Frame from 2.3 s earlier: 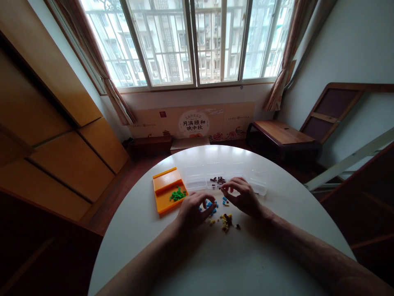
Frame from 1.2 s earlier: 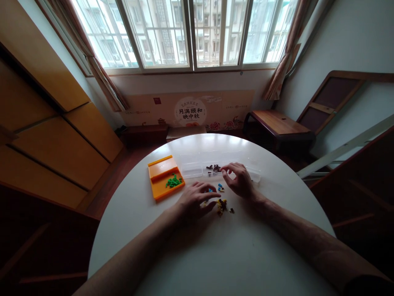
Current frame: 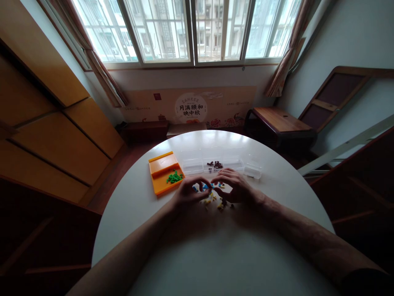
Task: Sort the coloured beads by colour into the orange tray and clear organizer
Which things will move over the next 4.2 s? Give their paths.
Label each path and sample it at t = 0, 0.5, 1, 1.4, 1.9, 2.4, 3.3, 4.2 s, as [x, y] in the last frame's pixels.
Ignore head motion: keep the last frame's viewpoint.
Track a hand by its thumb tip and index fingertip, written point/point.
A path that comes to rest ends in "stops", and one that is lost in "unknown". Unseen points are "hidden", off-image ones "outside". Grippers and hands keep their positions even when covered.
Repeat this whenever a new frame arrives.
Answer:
small dark brown bead: [211, 188] [211, 183] [219, 167] hidden hidden hidden hidden hidden
small dark brown bead: hidden hidden hidden hidden hidden [220, 196] [211, 182] [220, 165]
left hand: [213, 191]/[211, 188] [212, 185]/[209, 184] [213, 189]/[212, 189] [219, 205]/[224, 201] [220, 205]/[224, 203] [217, 199]/[220, 199] [212, 183]/[210, 183] [214, 191]/[215, 190]
right hand: [216, 189]/[210, 187] [215, 186]/[212, 186] [222, 168]/[220, 167] [224, 170]/[220, 170] [222, 171]/[220, 172] [222, 172]/[220, 173] [211, 187]/[213, 184] [223, 167]/[220, 166]

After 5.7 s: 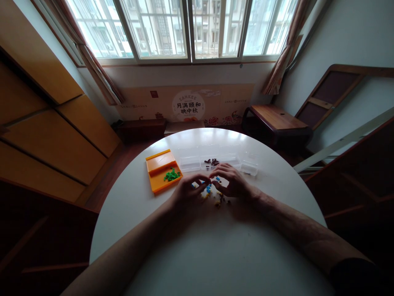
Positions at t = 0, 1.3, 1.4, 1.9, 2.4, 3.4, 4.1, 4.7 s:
small dark brown bead: [211, 181] [211, 173] [215, 166] [217, 164] hidden hidden hidden hidden
left hand: [210, 184]/[211, 183] [206, 179]/[206, 178] [207, 179]/[207, 179] [214, 193]/[217, 191] [217, 199]/[219, 198] [212, 187]/[212, 185] [216, 197]/[217, 195] [221, 203]/[221, 203]
right hand: [214, 183]/[209, 181] [214, 174]/[213, 175] [217, 167]/[216, 168] [219, 165]/[218, 168] [219, 167]/[218, 170] [216, 174]/[214, 177] stops

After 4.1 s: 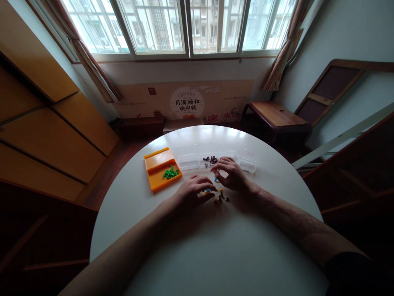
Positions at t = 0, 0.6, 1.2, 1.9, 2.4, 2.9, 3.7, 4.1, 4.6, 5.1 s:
small dark brown bead: hidden hidden [222, 197] [207, 176] [207, 172] [214, 162] hidden hidden hidden hidden
left hand: [214, 195]/[216, 192] [219, 201]/[220, 200] [220, 203]/[220, 202] [206, 178]/[205, 178] [204, 176]/[203, 176] [210, 187]/[210, 187] [216, 202]/[216, 200] [216, 198]/[215, 198] [211, 190]/[211, 192] [210, 184]/[211, 184]
right hand: [214, 172]/[212, 174] [215, 170]/[212, 173] [214, 171]/[212, 174] [212, 178]/[209, 177] [210, 175]/[208, 175] [215, 163]/[214, 164] [217, 166]/[214, 166] [217, 167]/[215, 167] [217, 168]/[215, 169] [216, 170]/[214, 172]

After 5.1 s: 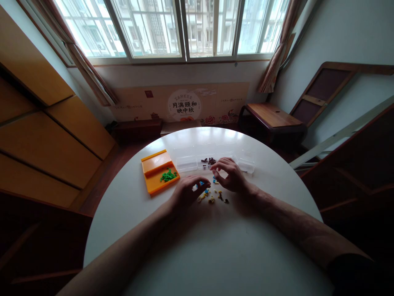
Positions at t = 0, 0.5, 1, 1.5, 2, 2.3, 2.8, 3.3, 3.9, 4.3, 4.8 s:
small dark brown bead: [210, 185] [206, 177] [205, 177] [215, 159] hidden hidden hidden hidden hidden hidden hidden
small dark brown bead: hidden hidden hidden hidden hidden [211, 198] [205, 177] [206, 178] [213, 163] [214, 161] hidden
left hand: [209, 186]/[209, 186] [205, 179]/[205, 178] [206, 180]/[204, 178] [204, 177]/[203, 177] [210, 200]/[211, 197] [209, 200]/[210, 200] [205, 180]/[204, 178] [205, 181]/[206, 178] [205, 179]/[205, 177] [206, 183]/[206, 181] [208, 186]/[212, 181]
right hand: [214, 172]/[212, 174] [208, 180]/[209, 180] [208, 180]/[207, 179] [216, 162]/[215, 161] [217, 166]/[213, 166] [217, 167]/[214, 167] [211, 183]/[207, 181] [209, 180]/[209, 180] [214, 164]/[214, 165] [216, 163]/[214, 163] [214, 174]/[212, 175]

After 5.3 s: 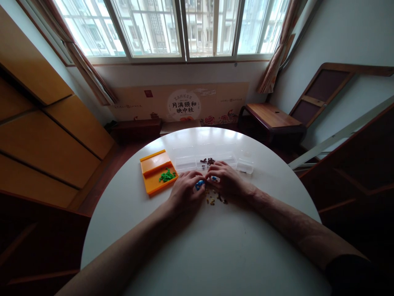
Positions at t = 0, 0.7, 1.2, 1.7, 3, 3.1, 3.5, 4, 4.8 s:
small dark brown bead: hidden [218, 197] [218, 197] [218, 197] [219, 197] [219, 197] [218, 196] [212, 179] [213, 163]
left hand: [203, 186]/[208, 182] [203, 186]/[204, 187] [204, 187]/[205, 187] [204, 188]/[205, 188] [205, 192]/[206, 192] stops
right hand: [207, 181]/[206, 181] [212, 158]/[212, 160] [219, 181]/[218, 181] [216, 178]/[216, 179] [225, 193]/[220, 195] [225, 196]/[219, 198] [220, 199]/[219, 200] [214, 182]/[214, 182] [216, 165]/[213, 166]

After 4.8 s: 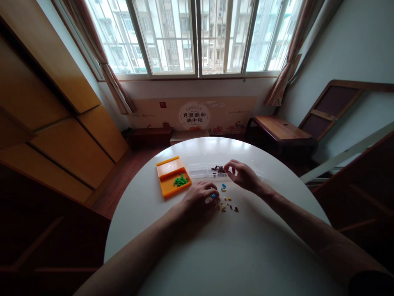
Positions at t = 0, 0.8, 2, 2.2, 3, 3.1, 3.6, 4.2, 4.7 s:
small dark brown bead: [236, 210] [236, 210] [230, 202] [229, 202] [226, 172] [226, 171] hidden hidden hidden
left hand: [217, 199]/[218, 198] [218, 198]/[218, 198] [217, 198]/[219, 197] [217, 198]/[218, 197] [208, 192]/[209, 193] [207, 193]/[208, 192] [203, 191]/[206, 190] [204, 192]/[207, 189] [212, 189]/[213, 188]
right hand: [228, 172]/[225, 172] [237, 203]/[234, 204] [231, 205]/[230, 204] [230, 201]/[230, 203] [228, 173]/[225, 173] [232, 175]/[226, 173] [236, 184]/[227, 181] [228, 186]/[224, 186] [228, 184]/[226, 184]

